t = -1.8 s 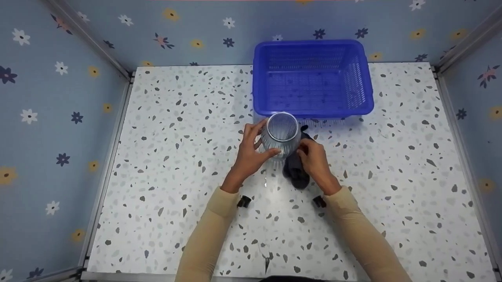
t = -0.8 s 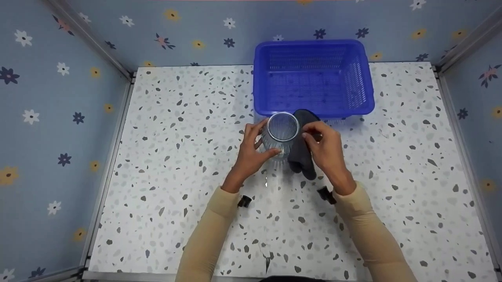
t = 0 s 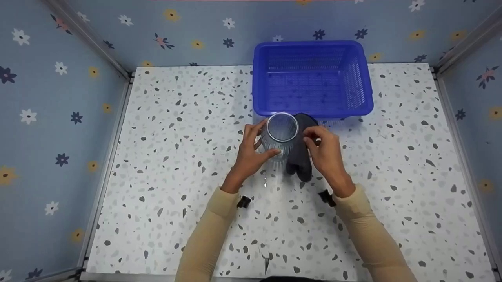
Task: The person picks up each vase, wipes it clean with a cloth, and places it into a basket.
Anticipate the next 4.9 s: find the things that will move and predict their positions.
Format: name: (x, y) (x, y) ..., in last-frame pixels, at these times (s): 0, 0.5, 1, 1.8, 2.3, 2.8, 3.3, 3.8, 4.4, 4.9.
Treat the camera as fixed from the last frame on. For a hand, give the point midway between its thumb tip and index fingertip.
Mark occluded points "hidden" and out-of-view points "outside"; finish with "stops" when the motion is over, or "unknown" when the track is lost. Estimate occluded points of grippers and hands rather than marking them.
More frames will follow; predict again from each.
dark gray cloth: (300, 150) (298, 163) (297, 163) (300, 147) (300, 146) (298, 158) (297, 165) (300, 151) stops
right hand: (298, 132) (293, 142) (293, 143) (297, 128) (296, 131) (296, 139) (292, 144) (298, 134) stops

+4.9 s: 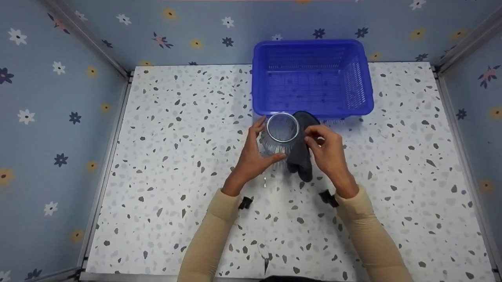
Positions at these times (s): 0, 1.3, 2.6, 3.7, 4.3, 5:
dark gray cloth: (301, 148) (300, 146) (300, 149) (297, 163) (299, 154) (302, 148)
right hand: (299, 132) (297, 132) (299, 134) (295, 143) (300, 136) (299, 131)

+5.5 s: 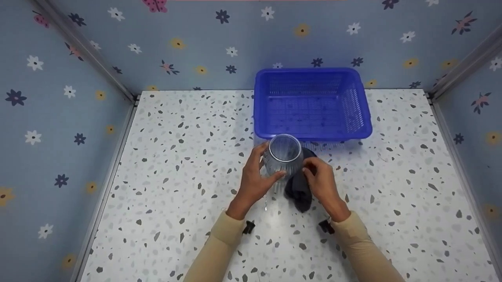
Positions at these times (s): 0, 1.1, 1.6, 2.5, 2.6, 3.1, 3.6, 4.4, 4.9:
dark gray cloth: (300, 183) (301, 174) (301, 168) (300, 181) (299, 183) (299, 185) (302, 171) (300, 171) (299, 177)
right hand: (298, 162) (301, 156) (297, 151) (298, 163) (297, 165) (295, 166) (300, 155) (298, 153) (299, 162)

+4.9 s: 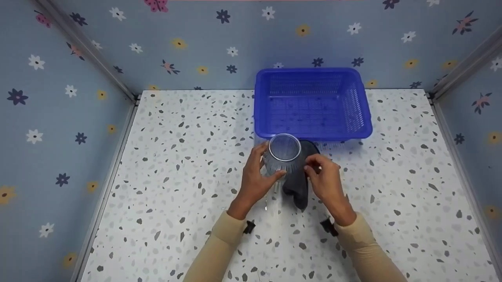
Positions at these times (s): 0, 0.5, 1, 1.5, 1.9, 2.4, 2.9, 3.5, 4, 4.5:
dark gray cloth: (299, 176) (297, 189) (300, 179) (301, 169) (301, 169) (299, 184) (299, 186) (302, 170) stops
right hand: (300, 161) (293, 169) (300, 160) (298, 150) (298, 152) (297, 163) (294, 166) (300, 152) stops

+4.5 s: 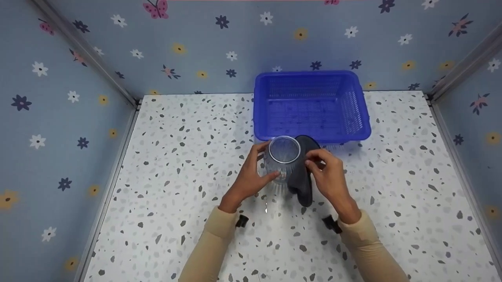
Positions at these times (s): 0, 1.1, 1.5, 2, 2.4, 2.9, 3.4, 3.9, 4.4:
dark gray cloth: (300, 172) (301, 168) (300, 170) (299, 178) (300, 186) (299, 187) (301, 175) stops
right hand: (299, 155) (297, 153) (298, 155) (300, 163) (296, 168) (296, 167) (301, 158) stops

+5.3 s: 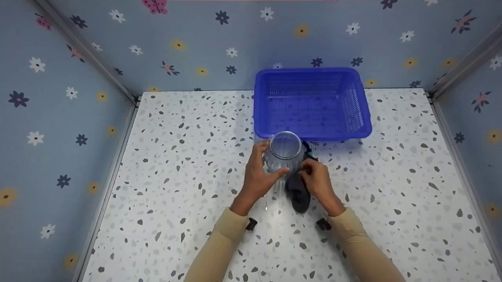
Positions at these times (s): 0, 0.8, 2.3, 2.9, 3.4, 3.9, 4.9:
dark gray cloth: (297, 186) (300, 176) (299, 184) (298, 187) (300, 175) (300, 169) (298, 181)
right hand: (295, 167) (300, 157) (297, 162) (295, 166) (300, 155) (298, 148) (297, 163)

